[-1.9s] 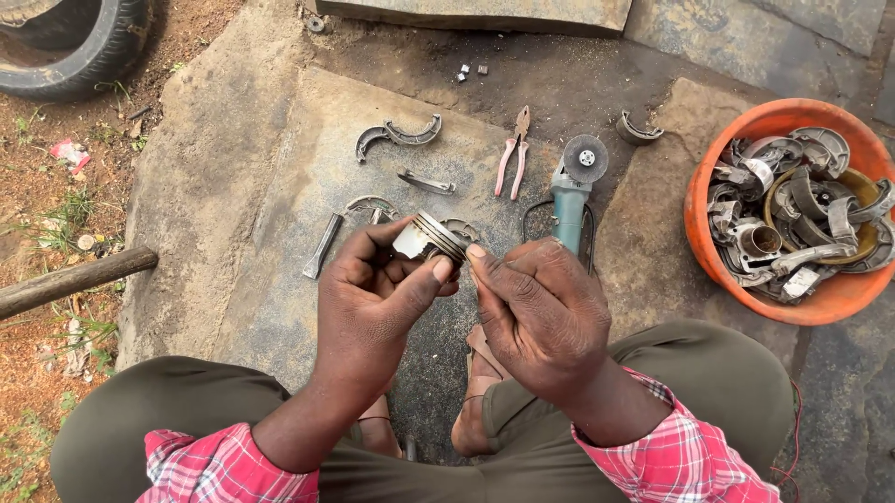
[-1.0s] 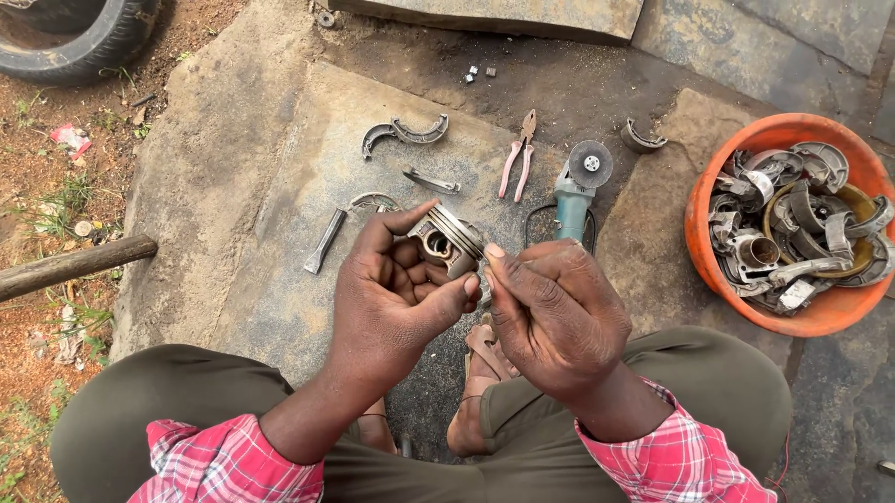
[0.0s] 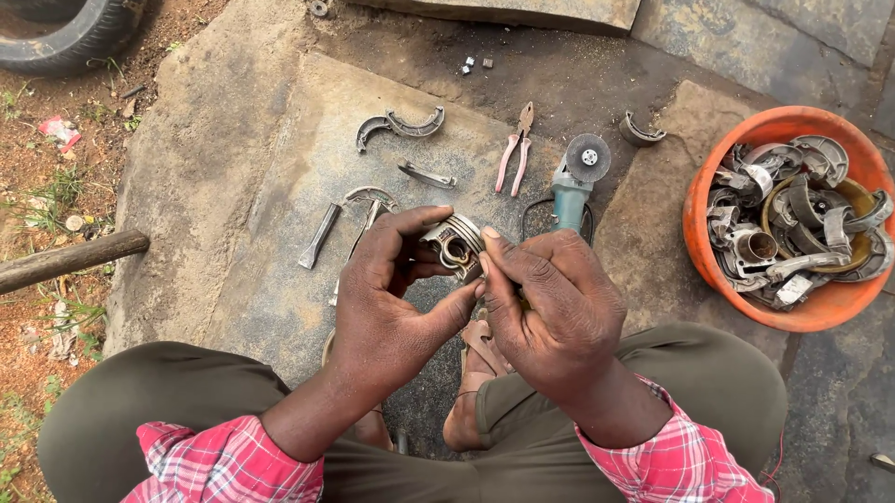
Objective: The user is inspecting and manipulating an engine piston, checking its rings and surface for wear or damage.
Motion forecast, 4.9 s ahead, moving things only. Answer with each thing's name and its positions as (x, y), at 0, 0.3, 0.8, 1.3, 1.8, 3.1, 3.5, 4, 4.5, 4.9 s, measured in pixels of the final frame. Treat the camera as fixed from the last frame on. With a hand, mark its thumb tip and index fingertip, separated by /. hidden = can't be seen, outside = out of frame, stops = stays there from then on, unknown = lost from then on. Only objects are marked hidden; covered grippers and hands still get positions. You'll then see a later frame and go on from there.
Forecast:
left hand: (479, 288)/(446, 212) (478, 287)/(445, 218) (469, 280)/(445, 224) (467, 278)/(441, 223) (463, 270)/(432, 221) (474, 283)/(449, 228) (488, 294)/(455, 223) (478, 281)/(445, 224) (463, 269)/(435, 222) (463, 264)/(456, 244)

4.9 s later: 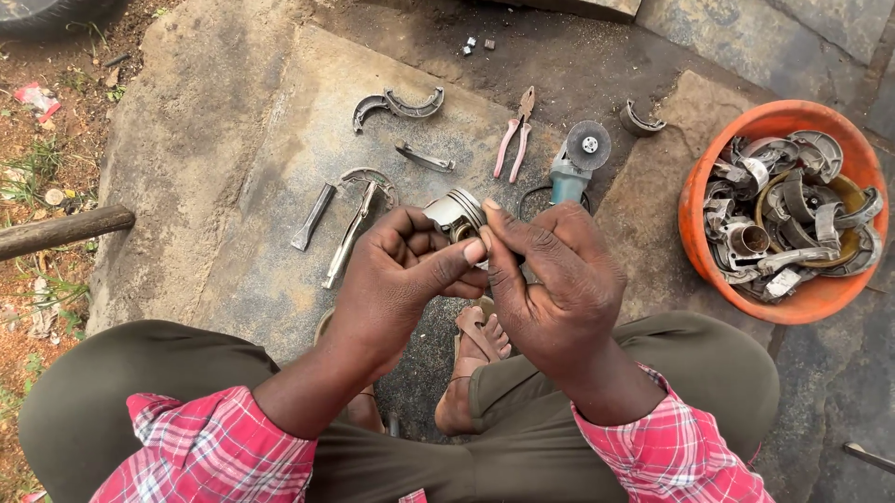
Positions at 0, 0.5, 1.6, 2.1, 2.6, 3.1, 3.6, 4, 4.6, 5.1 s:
silver engine piston: (456, 217) (431, 199) (461, 233) (452, 234) (447, 220) (454, 225) (441, 217) (451, 223) (447, 218) (430, 214)
left hand: (465, 246)/(458, 227) (438, 218)/(428, 191) (476, 267)/(450, 205) (466, 261)/(446, 219) (459, 255)/(442, 186) (467, 258)/(446, 200) (453, 251)/(441, 204) (462, 256)/(448, 205) (459, 254)/(444, 199) (450, 249)/(434, 170)
right hand: (485, 241)/(490, 209) (477, 246)/(481, 217) (483, 246)/(487, 215) (478, 247)/(482, 218) (475, 247)/(479, 219) (479, 242)/(484, 213) (477, 247)/(483, 218) (476, 244)/(480, 215) (475, 245)/(483, 215) (474, 252)/(476, 224)

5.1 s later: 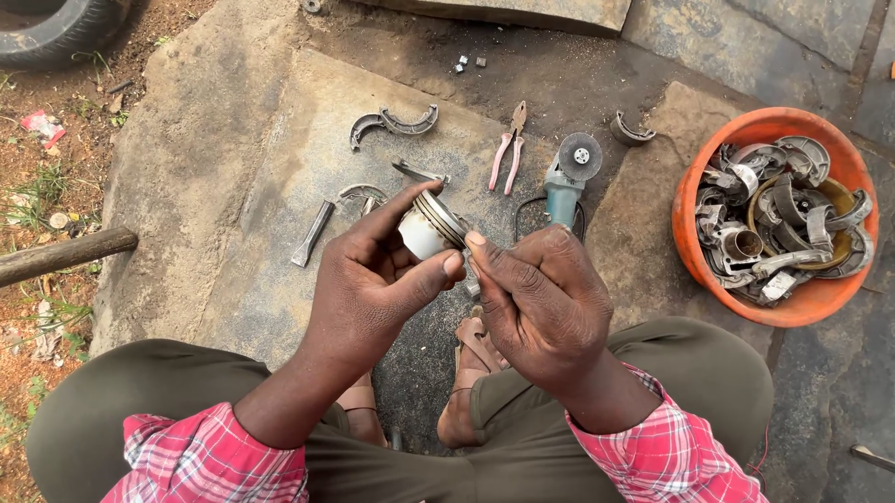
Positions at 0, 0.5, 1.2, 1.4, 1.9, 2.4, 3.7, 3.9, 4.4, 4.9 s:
silver engine piston: (431, 228) (430, 228) (436, 234) (446, 239) (448, 237) (430, 219) (450, 240) (442, 237) (431, 224) (441, 241)
left hand: (451, 262)/(434, 185) (422, 239)/(446, 204) (462, 271)/(438, 186) (472, 277)/(444, 183) (458, 267)/(446, 192) (446, 262)/(412, 182) (445, 267)/(445, 228) (432, 257)/(448, 232) (451, 261)/(417, 178) (467, 278)/(436, 201)

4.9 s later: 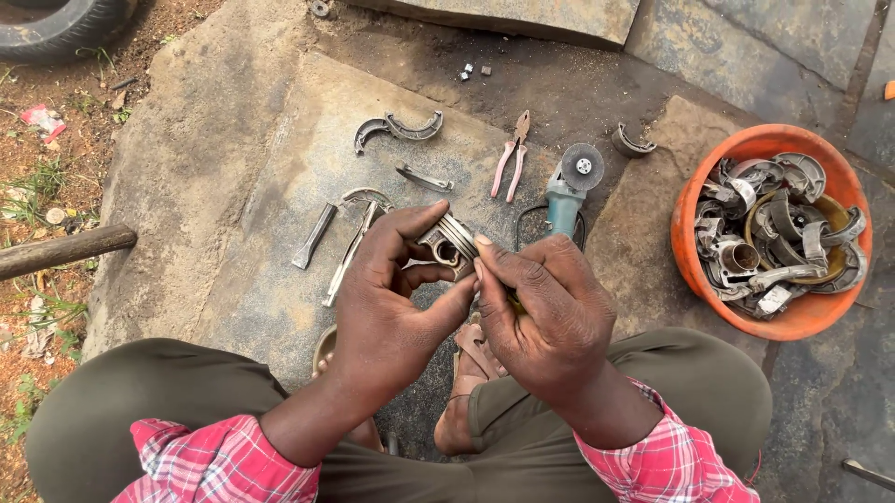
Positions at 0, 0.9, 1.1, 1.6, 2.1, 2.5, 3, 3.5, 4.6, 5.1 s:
yellow and black utility knife: (515, 302) (515, 300) (517, 296) (531, 379) (535, 384) hidden hidden hidden hidden hidden
left hand: (472, 280)/(443, 202) (466, 276)/(459, 220) (460, 278)/(460, 220) (471, 278)/(450, 211) (471, 281)/(442, 223) (459, 260)/(426, 216) (434, 234)/(432, 220) (450, 251)/(445, 232) (423, 217)/(444, 192) unknown
right hand: (482, 270)/(486, 242) (482, 270)/(485, 242) (486, 265)/(488, 236) (484, 251)/(488, 222) (475, 252)/(475, 222) (473, 256)/(475, 229) (465, 262)/(466, 238) (467, 264)/(473, 232) (435, 245)/(462, 174) unknown

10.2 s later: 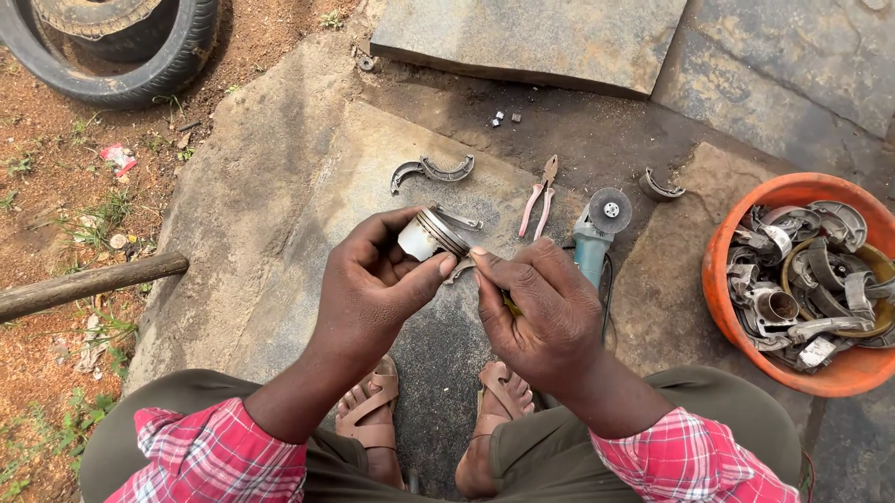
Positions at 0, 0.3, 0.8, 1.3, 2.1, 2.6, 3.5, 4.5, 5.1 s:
silver engine piston: (432, 238) (444, 244) (442, 241) (439, 243) (454, 254) (452, 250) (459, 252) (451, 248) (436, 231)
left hand: (446, 263)/(426, 215) (457, 273)/(440, 221) (459, 267)/(449, 225) (451, 263)/(446, 230) (447, 255)/(460, 232) (462, 278)/(453, 238) (463, 274)/(459, 253) (446, 261)/(454, 251) (456, 272)/(441, 220)

